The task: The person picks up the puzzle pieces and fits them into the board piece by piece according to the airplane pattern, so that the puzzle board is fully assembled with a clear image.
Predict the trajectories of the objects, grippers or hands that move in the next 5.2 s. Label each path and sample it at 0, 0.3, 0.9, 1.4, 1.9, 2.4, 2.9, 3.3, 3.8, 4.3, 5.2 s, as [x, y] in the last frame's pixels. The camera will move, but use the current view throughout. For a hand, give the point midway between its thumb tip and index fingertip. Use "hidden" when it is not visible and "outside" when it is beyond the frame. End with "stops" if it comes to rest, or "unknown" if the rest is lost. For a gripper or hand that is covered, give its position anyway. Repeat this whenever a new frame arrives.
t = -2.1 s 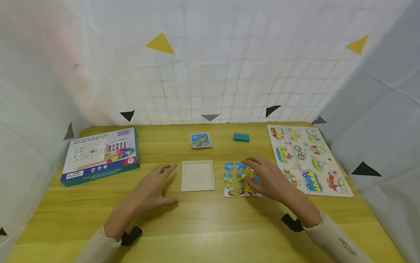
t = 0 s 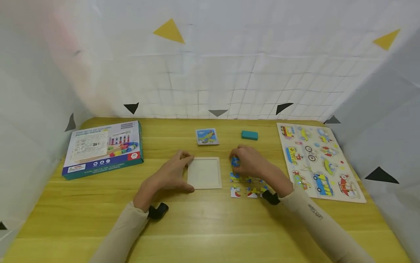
blue sky corner puzzle piece: [235, 161] [235, 162] [221, 162] [213, 165] [206, 167] [200, 167] [197, 165] stops
right hand: [236, 164] [236, 165] [223, 164] [215, 167] [208, 171] [203, 171] [198, 167] [195, 167] [197, 165] [210, 165] [236, 161]

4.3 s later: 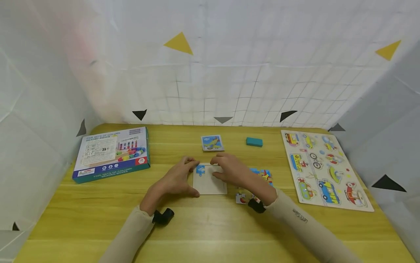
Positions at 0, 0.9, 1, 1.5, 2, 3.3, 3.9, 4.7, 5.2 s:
blue sky edge puzzle piece: hidden hidden hidden [253, 171] [253, 170] [248, 167] [237, 165] [223, 165] [216, 167]
right hand: [216, 170] [241, 166] [243, 168] [251, 171] [252, 171] [248, 169] [237, 167] [224, 167] [217, 170]

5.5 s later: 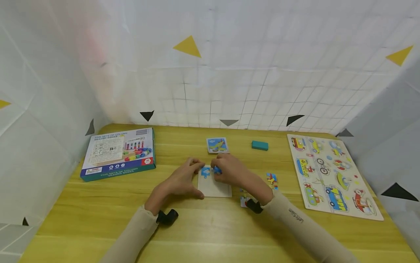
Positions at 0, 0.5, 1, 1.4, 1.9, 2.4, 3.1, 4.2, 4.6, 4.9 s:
right hand: [218, 173] [215, 173] [214, 174] [214, 173] [214, 173] [216, 173] [214, 172] [239, 178] [249, 177] [256, 178]

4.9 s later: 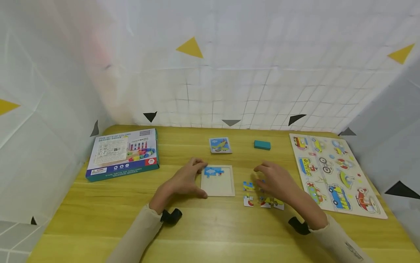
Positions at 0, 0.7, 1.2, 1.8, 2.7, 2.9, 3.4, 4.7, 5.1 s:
airplane tail puzzle piece: hidden [273, 176] [274, 175] [275, 173] [273, 173] [273, 172] [272, 171] [266, 168] [259, 168]
right hand: [259, 177] [273, 177] [274, 177] [274, 175] [273, 176] [273, 176] [274, 174] [268, 170] [262, 170]

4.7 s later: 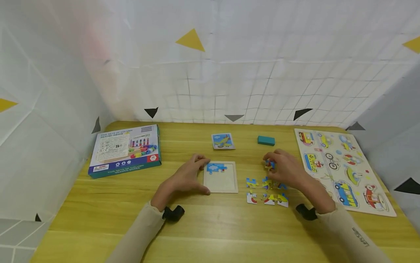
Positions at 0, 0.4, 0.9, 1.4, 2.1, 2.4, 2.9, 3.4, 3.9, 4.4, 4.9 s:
airplane tail puzzle piece: [270, 165] [263, 165] [255, 164] [248, 164] [239, 167] [235, 167] [230, 168] stops
right hand: [272, 167] [266, 167] [256, 167] [250, 167] [242, 168] [238, 169] [234, 170] [231, 171] [230, 171] [231, 171] [247, 176]

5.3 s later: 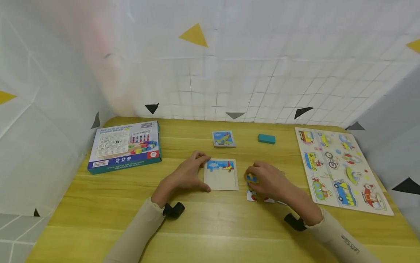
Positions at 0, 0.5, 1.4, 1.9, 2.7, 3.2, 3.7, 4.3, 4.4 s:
blue and yellow puzzle piece: [251, 178] [252, 178] [251, 178] [249, 176] [238, 174] [232, 172] [226, 172] [216, 171] [215, 172]
right hand: [251, 182] [252, 181] [251, 181] [249, 180] [238, 176] [232, 174] [227, 174] [217, 174] [216, 174]

